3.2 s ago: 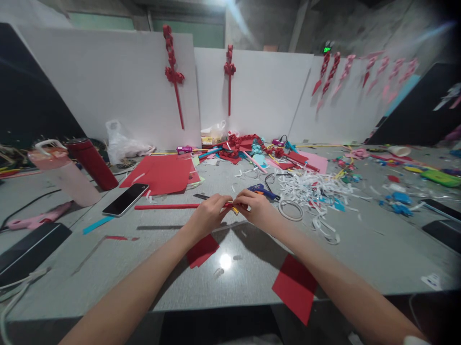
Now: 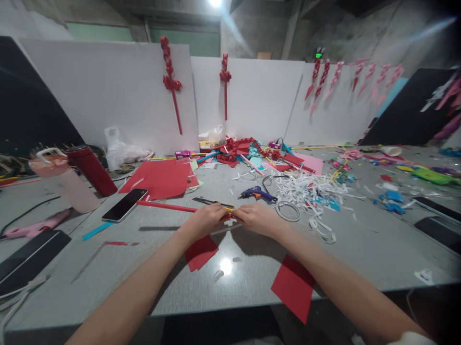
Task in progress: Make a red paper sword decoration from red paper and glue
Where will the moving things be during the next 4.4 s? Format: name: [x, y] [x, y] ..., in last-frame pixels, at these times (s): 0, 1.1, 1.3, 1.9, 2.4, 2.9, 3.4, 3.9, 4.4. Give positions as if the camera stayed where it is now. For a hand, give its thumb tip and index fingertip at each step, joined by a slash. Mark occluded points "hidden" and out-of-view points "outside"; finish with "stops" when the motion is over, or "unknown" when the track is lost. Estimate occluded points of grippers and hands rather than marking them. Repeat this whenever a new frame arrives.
left hand: [227, 219]/[230, 216] [227, 217]/[228, 216] [227, 216]/[228, 215] [218, 204]/[218, 203] [215, 200]/[214, 202] [214, 201]/[218, 199] [220, 206]/[223, 203] [222, 207]/[224, 204] [223, 208]/[225, 205]
right hand: [235, 218]/[235, 218] [234, 217]/[235, 219] [235, 216]/[232, 216] [246, 209]/[246, 209] [238, 217]/[235, 217] [241, 206]/[236, 201] stops

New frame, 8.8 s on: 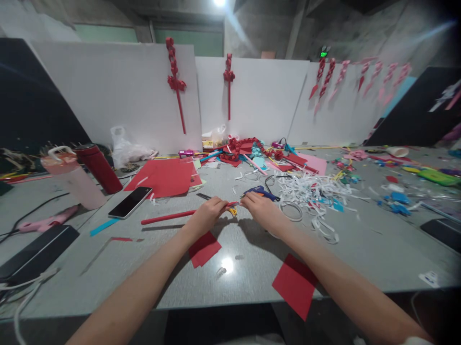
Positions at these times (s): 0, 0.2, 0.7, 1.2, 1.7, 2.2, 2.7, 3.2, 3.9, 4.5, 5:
right hand: [242, 206]/[242, 206] [242, 205]/[241, 206] [242, 205]/[242, 207] [244, 206]/[241, 207] [244, 206]/[243, 207] [241, 205]/[242, 207] [241, 206]/[243, 206] [241, 204]/[242, 205] [245, 199]/[244, 199] [275, 176]/[272, 183] [264, 185]/[263, 185]

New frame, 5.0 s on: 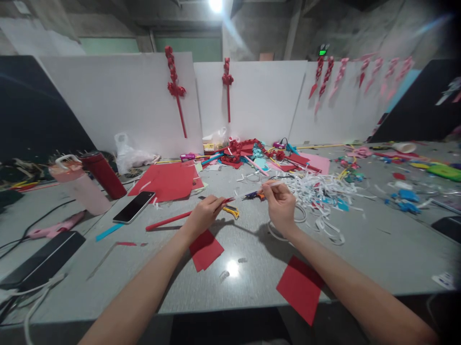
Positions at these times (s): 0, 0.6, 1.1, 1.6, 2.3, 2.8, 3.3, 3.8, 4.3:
thin white tape strip: [267, 183] [257, 191] [252, 193] [241, 199] hidden hidden hidden hidden hidden
left hand: [224, 206]/[228, 202] [224, 206]/[229, 200] [227, 209]/[230, 205] [223, 207]/[225, 207] [229, 211]/[231, 209] [228, 212]/[231, 210] [228, 214]/[233, 211] stops
right hand: [265, 186]/[264, 186] [258, 187]/[258, 191] [259, 187]/[259, 196] [247, 201]/[248, 183] [243, 206]/[241, 206] [244, 208]/[242, 207] [245, 208]/[245, 209] stops

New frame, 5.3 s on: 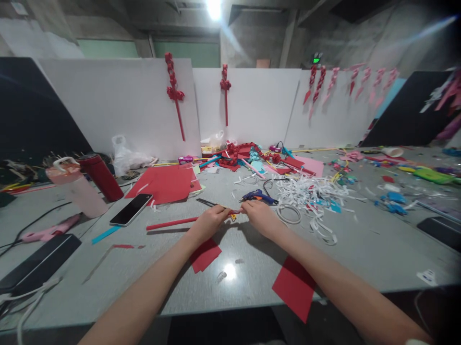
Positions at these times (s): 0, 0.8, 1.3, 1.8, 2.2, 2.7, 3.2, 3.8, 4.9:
long red paper tube: [196, 219] [196, 217] [194, 216] [186, 215] [183, 213] [180, 214] [176, 216] stops
left hand: [228, 217]/[233, 214] [226, 216]/[232, 213] [224, 215]/[230, 210] [218, 207]/[222, 203] [217, 205]/[220, 201] [214, 202]/[216, 201] stops
right hand: [245, 211]/[244, 213] [242, 208]/[241, 211] [241, 208]/[241, 210] [250, 202]/[245, 206] [247, 210]/[237, 204] [243, 206]/[239, 200] [237, 211]/[236, 209] [236, 211]/[240, 213] [240, 208]/[233, 205]

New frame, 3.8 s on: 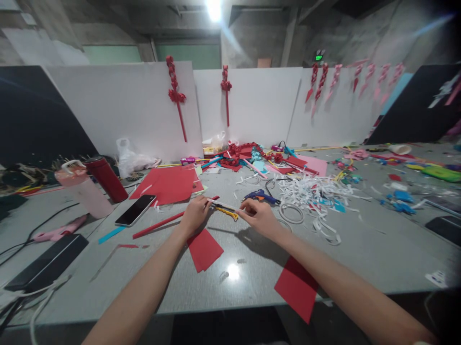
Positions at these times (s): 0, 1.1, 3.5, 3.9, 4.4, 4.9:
long red paper tube: [179, 216] [178, 216] [174, 215] [172, 214] [167, 217] [174, 214]
small red paper square: [205, 249] [205, 249] [205, 249] [204, 249] [207, 247] [230, 215]
left hand: [212, 202]/[213, 203] [213, 201]/[215, 201] [209, 200]/[212, 199] [205, 198]/[207, 197] [201, 198]/[202, 199] [216, 198]/[220, 197]
right hand: [237, 212]/[241, 213] [242, 208]/[235, 205] [200, 329]/[201, 319] [210, 255]/[204, 238] [217, 240]/[211, 238] [239, 214]/[236, 225]

